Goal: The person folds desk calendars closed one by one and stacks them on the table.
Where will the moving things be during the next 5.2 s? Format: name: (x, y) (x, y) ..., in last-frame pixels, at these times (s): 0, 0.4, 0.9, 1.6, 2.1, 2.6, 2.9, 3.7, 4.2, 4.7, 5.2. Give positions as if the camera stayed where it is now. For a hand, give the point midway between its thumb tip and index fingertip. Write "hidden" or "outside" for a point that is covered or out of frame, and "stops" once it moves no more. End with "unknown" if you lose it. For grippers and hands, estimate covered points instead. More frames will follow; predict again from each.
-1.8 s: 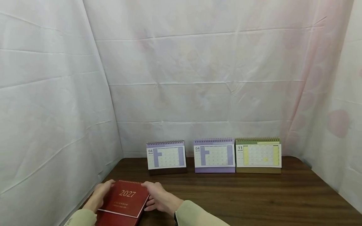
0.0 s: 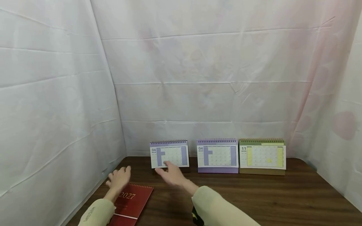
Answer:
left hand: (125, 168) (143, 151) (146, 146) (147, 146) (149, 146) (149, 146) (149, 145) (148, 145) (148, 145) stops
right hand: (159, 167) (173, 149) (181, 144) (187, 145) (187, 145) (187, 144) (188, 142) (190, 141) (191, 140) stops

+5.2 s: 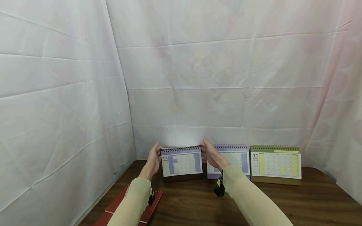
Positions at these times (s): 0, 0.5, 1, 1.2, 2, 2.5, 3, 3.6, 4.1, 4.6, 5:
right hand: (201, 143) (202, 142) (203, 142) (204, 142) (203, 139) (202, 138) (203, 139) (204, 141) (202, 141) (202, 148) (202, 150)

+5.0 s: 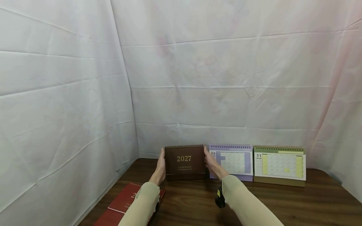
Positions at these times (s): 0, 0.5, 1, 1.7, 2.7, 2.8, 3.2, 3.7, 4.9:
brown 2027 desk calendar: (185, 163) (185, 163) (185, 163) (183, 163) (187, 170) (188, 171) (194, 175) (202, 175) (217, 183)

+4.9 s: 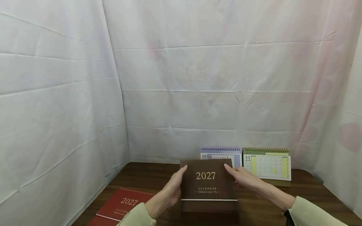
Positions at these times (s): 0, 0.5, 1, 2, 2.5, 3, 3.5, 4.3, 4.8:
brown 2027 desk calendar: (208, 185) (213, 197) (215, 203) (216, 209) (216, 211) stops
left hand: (188, 170) (196, 181) (198, 186) (196, 197) (194, 196) unknown
right hand: (224, 174) (231, 185) (233, 194) (234, 198) (232, 201) (233, 202) (231, 196) (222, 206) (222, 207)

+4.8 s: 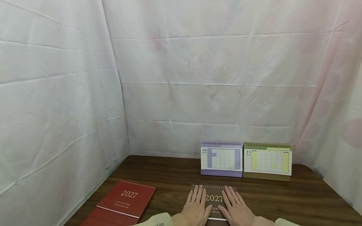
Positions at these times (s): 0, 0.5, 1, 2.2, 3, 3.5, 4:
brown 2027 desk calendar: (215, 207) (215, 207) (216, 207) (215, 207) (216, 207) (214, 207) (209, 204)
left hand: (209, 199) (209, 200) (209, 200) (208, 199) (194, 188) (193, 189) (189, 187)
right hand: (221, 202) (220, 202) (220, 202) (221, 202) (237, 196) (239, 199) (232, 196)

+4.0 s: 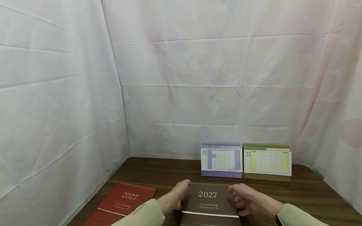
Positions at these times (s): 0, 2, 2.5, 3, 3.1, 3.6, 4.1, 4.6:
brown 2027 desk calendar: (209, 205) (157, 200) (145, 199) (140, 200) (138, 201) (132, 201) (128, 202) (126, 202)
right hand: (232, 196) (182, 187) (170, 187) (163, 189) (161, 191) (155, 192) (151, 193) (148, 194)

